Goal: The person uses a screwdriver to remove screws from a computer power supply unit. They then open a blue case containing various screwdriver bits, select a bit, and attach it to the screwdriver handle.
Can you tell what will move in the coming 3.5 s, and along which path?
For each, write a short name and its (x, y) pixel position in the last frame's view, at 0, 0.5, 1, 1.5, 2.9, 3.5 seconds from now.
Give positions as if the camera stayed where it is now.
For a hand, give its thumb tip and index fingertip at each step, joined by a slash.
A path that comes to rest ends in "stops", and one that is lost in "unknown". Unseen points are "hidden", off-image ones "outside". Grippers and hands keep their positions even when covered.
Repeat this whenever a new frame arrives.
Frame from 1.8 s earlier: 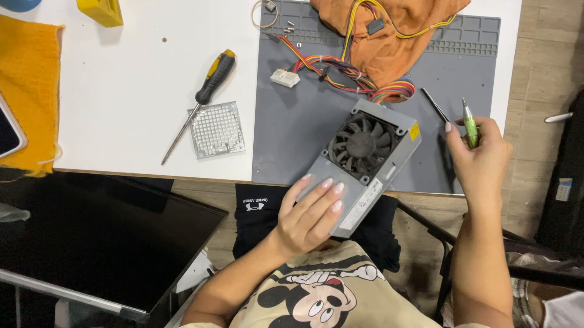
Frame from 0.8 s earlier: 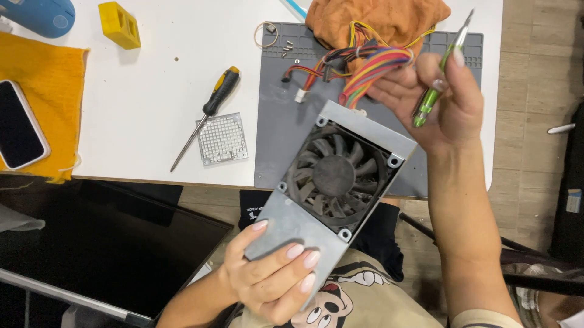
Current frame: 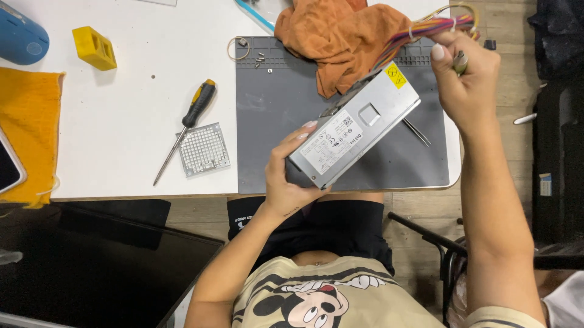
grey metal power supply unit with cables: (354, 128) (332, 141) (319, 143) (311, 143) (294, 154) (259, 151)
green precision screwdriver: (460, 63) (425, 99) (360, 169) (331, 174) (280, 186) (301, 186)
left hand: (336, 180)/(304, 139) (324, 185)/(294, 149) (316, 194)/(284, 162) (309, 192)/(281, 167) (307, 197)/(279, 165) (259, 176)/(270, 188)
right hand: (438, 48)/(446, 72) (405, 92)/(420, 110) (360, 171)/(364, 166) (338, 183)/(341, 178) (290, 186)/(297, 196) (311, 189)/(320, 199)

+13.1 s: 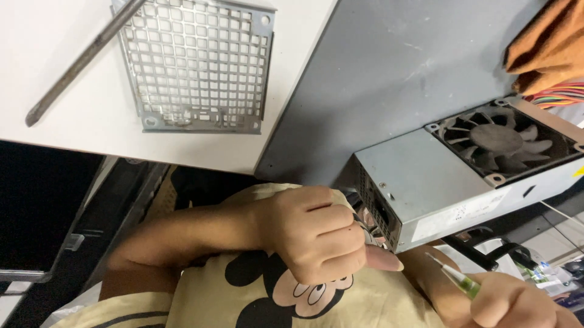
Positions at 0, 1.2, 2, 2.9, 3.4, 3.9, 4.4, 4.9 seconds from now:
grey metal power supply unit with cables: (465, 173) (510, 248) (555, 241) (467, 218) (464, 222) (476, 242) (497, 251) (498, 239)
green precision screwdriver: (474, 290) (495, 313) (474, 258) (450, 247) (496, 240) (548, 268) outside outside
left hand: (404, 271)/(336, 251) (418, 259)/(441, 273) (453, 263)/(519, 226) (436, 245)/(382, 201) (408, 224)/(378, 211) (404, 277)/(384, 244) (416, 260)/(475, 225) (420, 255)/(467, 208)
right hand: outside (494, 313)/(468, 309) (470, 246)/(450, 254) (412, 219)/(507, 234) (481, 216)/(536, 222) (466, 276)/(564, 226) outside outside

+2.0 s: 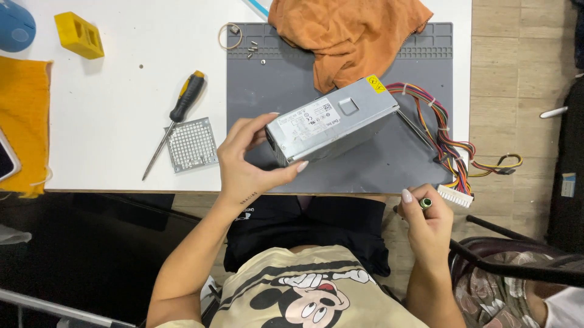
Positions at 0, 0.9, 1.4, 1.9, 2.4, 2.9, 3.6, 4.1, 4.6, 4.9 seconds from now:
grey metal power supply unit with cables: (333, 123) (338, 155) (337, 158) (335, 159) (336, 152) (336, 147) (334, 141) (331, 139) (326, 139) (324, 136)
green precision screwdriver: (423, 204) (374, 194) (382, 164) (399, 153) (463, 163) (444, 146) (426, 133) (435, 156) (425, 166) (419, 164)
left hand: (302, 164)/(272, 115) (280, 155)/(283, 167) (273, 157)/(298, 183) (259, 169)/(249, 160) (301, 183)/(281, 132) (305, 180)/(281, 131) (305, 179)/(280, 136) (309, 187)/(280, 139) (300, 171)/(280, 145) (275, 158)/(281, 151)
right hand: (406, 193)/(405, 213) (344, 190)/(377, 154) (370, 158)/(362, 131) (360, 191)/(371, 123) (527, 150)/(486, 171) (503, 144)/(464, 156) (443, 120)/(433, 150) (444, 150)/(449, 171) (411, 178)/(460, 169) (436, 158)/(435, 173)

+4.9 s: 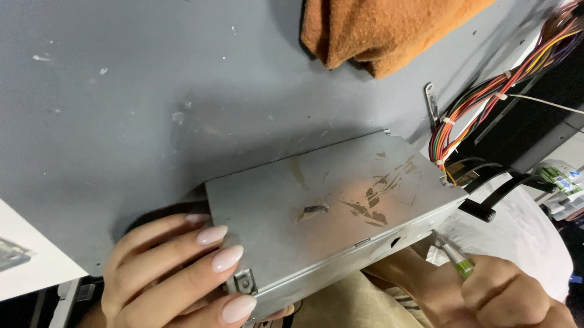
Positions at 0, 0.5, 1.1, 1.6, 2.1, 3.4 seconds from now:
grey metal power supply unit with cables: (333, 219) (327, 221) (326, 222) (329, 225) (340, 260) (260, 303)
green precision screwdriver: (473, 273) (469, 273) (458, 278) (457, 273) (497, 320) outside
left hand: (231, 311)/(245, 293) (236, 304)/(241, 296) (221, 265)/(226, 263) (237, 294)/(250, 296) (291, 316)/(239, 291) (287, 310)/outside
right hand: (522, 315)/outside (498, 304)/outside (493, 314)/(511, 299) (494, 311)/(524, 295) outside outside

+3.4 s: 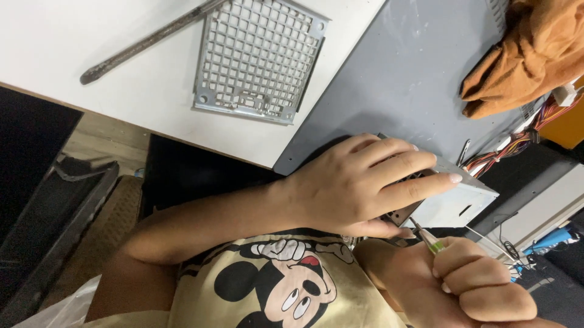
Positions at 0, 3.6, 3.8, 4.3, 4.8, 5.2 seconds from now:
grey metal power supply unit with cables: (433, 190) (470, 234) (481, 240) (501, 207) (487, 177) (494, 205)
green precision screwdriver: (447, 257) (484, 317) (487, 321) (462, 304) (451, 258) (492, 270)
left hand: (397, 234)/(454, 178) (422, 254)/(464, 200) (416, 248)/(467, 187) (481, 215)/(488, 139) (508, 175)/(475, 103) (468, 217)/(499, 154)
right hand: (523, 327)/(470, 312) outside outside (506, 299)/(480, 300) (464, 265)/(456, 260) (483, 280)/(488, 254)

